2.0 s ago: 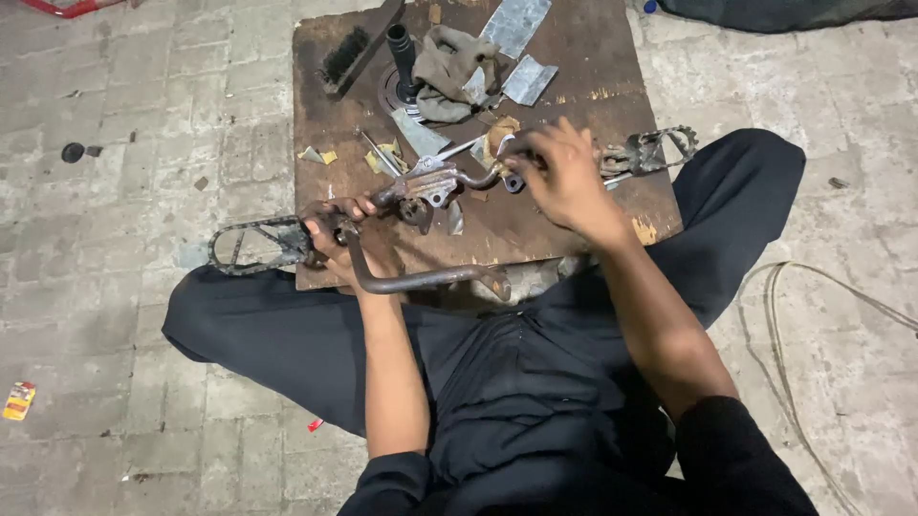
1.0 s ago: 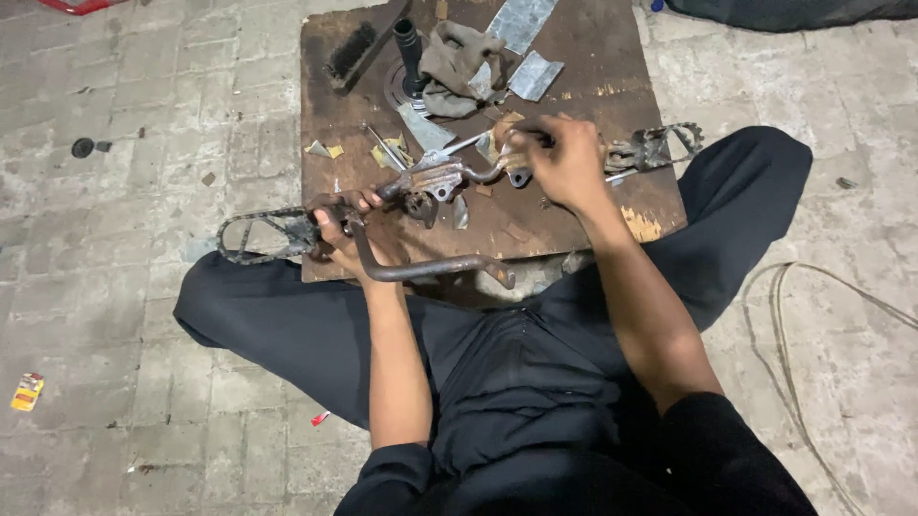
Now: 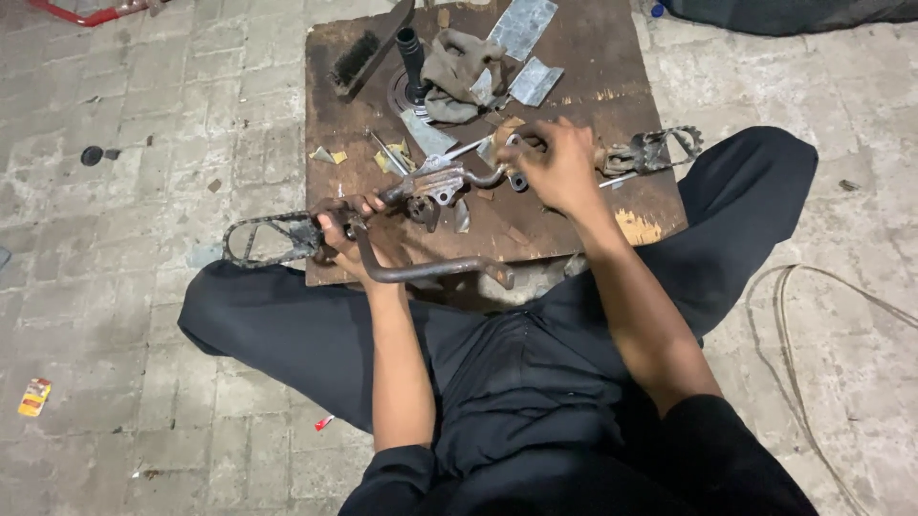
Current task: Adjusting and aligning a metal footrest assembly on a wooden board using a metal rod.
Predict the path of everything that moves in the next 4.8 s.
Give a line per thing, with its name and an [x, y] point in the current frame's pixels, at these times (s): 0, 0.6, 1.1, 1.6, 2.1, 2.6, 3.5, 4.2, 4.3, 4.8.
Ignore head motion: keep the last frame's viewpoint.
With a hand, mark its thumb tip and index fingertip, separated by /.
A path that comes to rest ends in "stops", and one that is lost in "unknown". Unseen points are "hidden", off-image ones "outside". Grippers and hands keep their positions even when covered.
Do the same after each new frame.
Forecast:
right hand: [503, 156]/[518, 143] [500, 153]/[512, 146] [499, 166]/[515, 146] [526, 155]/[524, 145] [505, 152]/[516, 145] [512, 151]/[520, 140] [509, 160]/[521, 141] [517, 160]/[523, 147] [515, 163]/[530, 114] [519, 160]/[526, 132]

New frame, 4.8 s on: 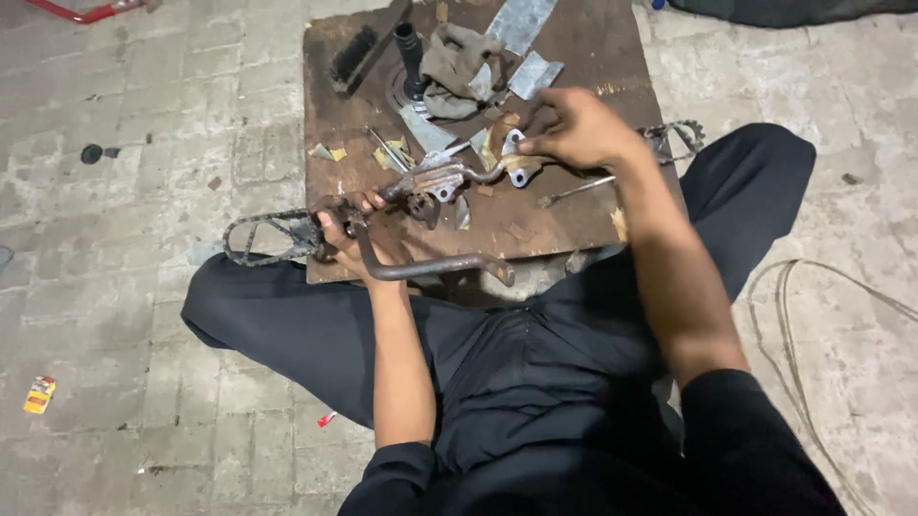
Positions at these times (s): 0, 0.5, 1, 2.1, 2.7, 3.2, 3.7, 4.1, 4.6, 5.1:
left hand: [318, 217]/[340, 205] [323, 217]/[347, 207] [317, 217]/[348, 209] [324, 218]/[345, 205] [324, 217]/[344, 206] [327, 216]/[349, 203] [324, 219]/[344, 208] [333, 210]/[348, 212] [333, 217]/[351, 217] [337, 216]/[354, 223]
right hand: [525, 154]/[533, 126] [516, 157]/[529, 124] [534, 152]/[532, 121] [518, 146]/[518, 129] [520, 143]/[521, 133] [522, 153]/[525, 136] [513, 152]/[525, 135] [500, 164]/[510, 142] [524, 166]/[532, 125] [505, 166]/[512, 129]

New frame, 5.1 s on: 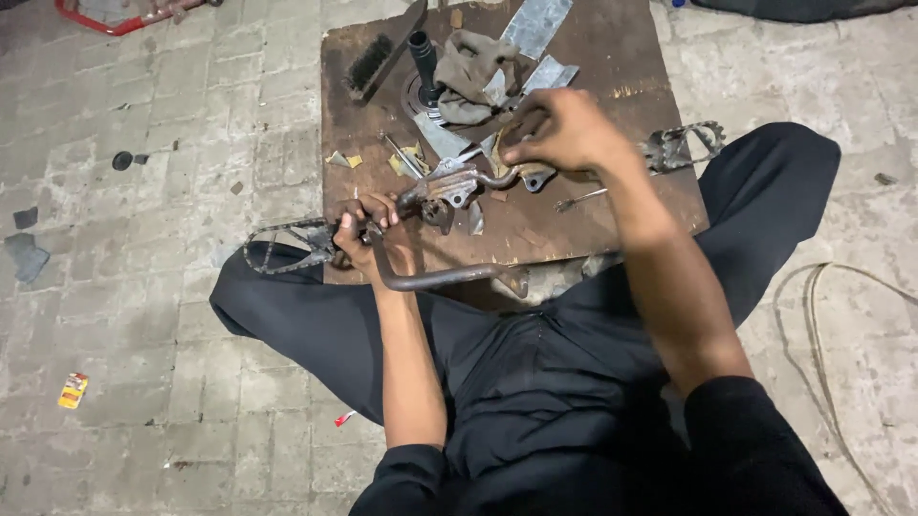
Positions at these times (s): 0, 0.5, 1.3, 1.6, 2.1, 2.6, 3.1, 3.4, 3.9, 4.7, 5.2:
left hand: [345, 216]/[362, 224] [346, 217]/[361, 220] [344, 216]/[361, 220] [340, 215]/[360, 220] [344, 217]/[361, 219] [348, 218]/[361, 219] [345, 224]/[362, 222] [339, 219]/[363, 225] [337, 211]/[367, 209] [350, 218]/[383, 211] [348, 219]/[381, 213]
right hand: [511, 165]/[518, 128] [510, 160]/[520, 128] [521, 168]/[518, 138] [523, 165]/[523, 129] [549, 154]/[551, 129] [549, 158]/[563, 134] [556, 154]/[577, 135] [553, 172]/[563, 170] [579, 155]/[584, 155] [495, 183]/[500, 184] [502, 169]/[508, 170]

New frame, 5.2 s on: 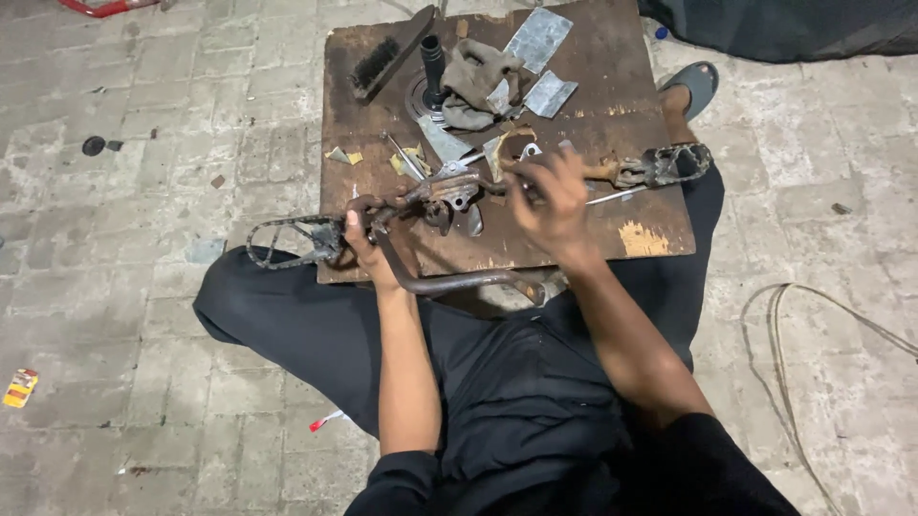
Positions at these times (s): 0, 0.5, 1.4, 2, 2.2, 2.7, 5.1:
left hand: [351, 213]/[383, 208] [348, 210]/[379, 206] [347, 207]/[379, 201] [346, 212]/[378, 206] [344, 211]/[379, 205] [348, 210]/[382, 206] [369, 351]/[315, 324]
right hand: [505, 174]/[510, 175] [560, 158]/[564, 159] [559, 169]/[560, 166] [552, 170]/[560, 171] [550, 173]/[556, 171] [549, 175]/[549, 173] [546, 174]/[546, 172]

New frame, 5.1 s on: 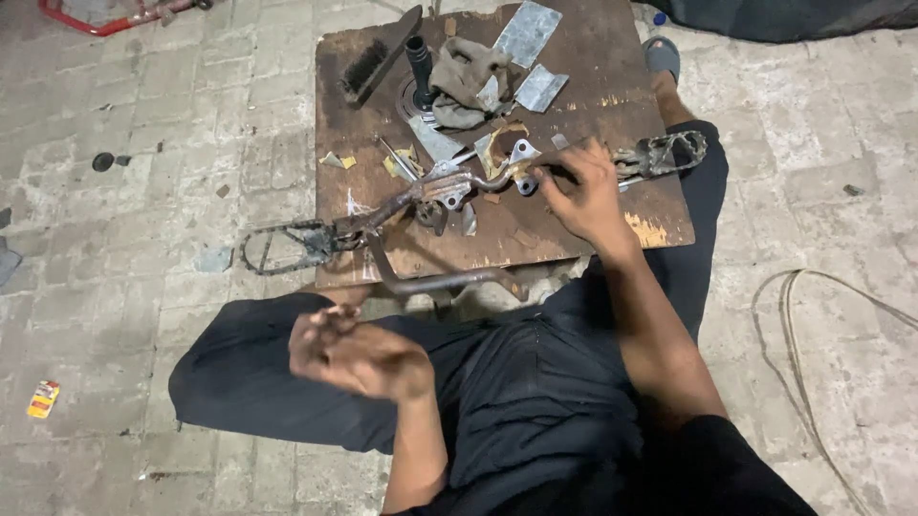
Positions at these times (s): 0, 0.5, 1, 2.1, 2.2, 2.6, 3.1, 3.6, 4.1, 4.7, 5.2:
left hand: [359, 355]/[304, 329] [488, 252]/[411, 241] [474, 256]/[422, 253] [463, 217]/[408, 221] [452, 189]/[395, 193] [442, 160]/[381, 168] [449, 234]/[408, 233] [467, 289]/[425, 280] [470, 312]/[435, 295] [473, 323]/[440, 302] [473, 330]/[441, 307]
right hand: [537, 170]/[537, 168] [536, 171]/[535, 164] [536, 172]/[533, 167] [545, 157]/[542, 155] [556, 149]/[554, 147] [552, 155]/[551, 151] [539, 171]/[537, 164] [533, 179]/[533, 173] [545, 175]/[540, 171] [527, 178]/[524, 179] [549, 170]/[544, 173]

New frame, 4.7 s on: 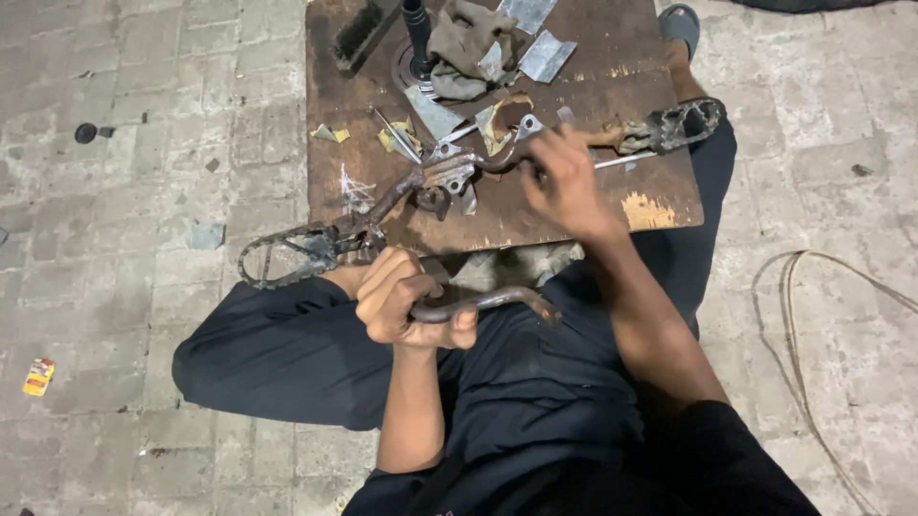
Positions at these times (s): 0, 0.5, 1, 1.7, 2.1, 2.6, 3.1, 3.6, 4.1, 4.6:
left hand: [474, 321]/[440, 298] [475, 329]/[441, 303] [477, 331]/[441, 307] [478, 335]/[444, 307] [475, 336]/[442, 306] [476, 332]/[441, 306] [478, 336]/[445, 309] [477, 345]/[444, 313] [472, 342]/[441, 308] [476, 328]/[438, 304]
right hand: [528, 161]/[525, 162] [551, 152]/[546, 156] [574, 147]/[571, 144] [549, 164]/[548, 150] [537, 170]/[538, 158] [533, 169]/[530, 158] [536, 139]/[544, 138] [514, 148]/[516, 145] [531, 138]/[536, 125] [526, 141]/[524, 133]

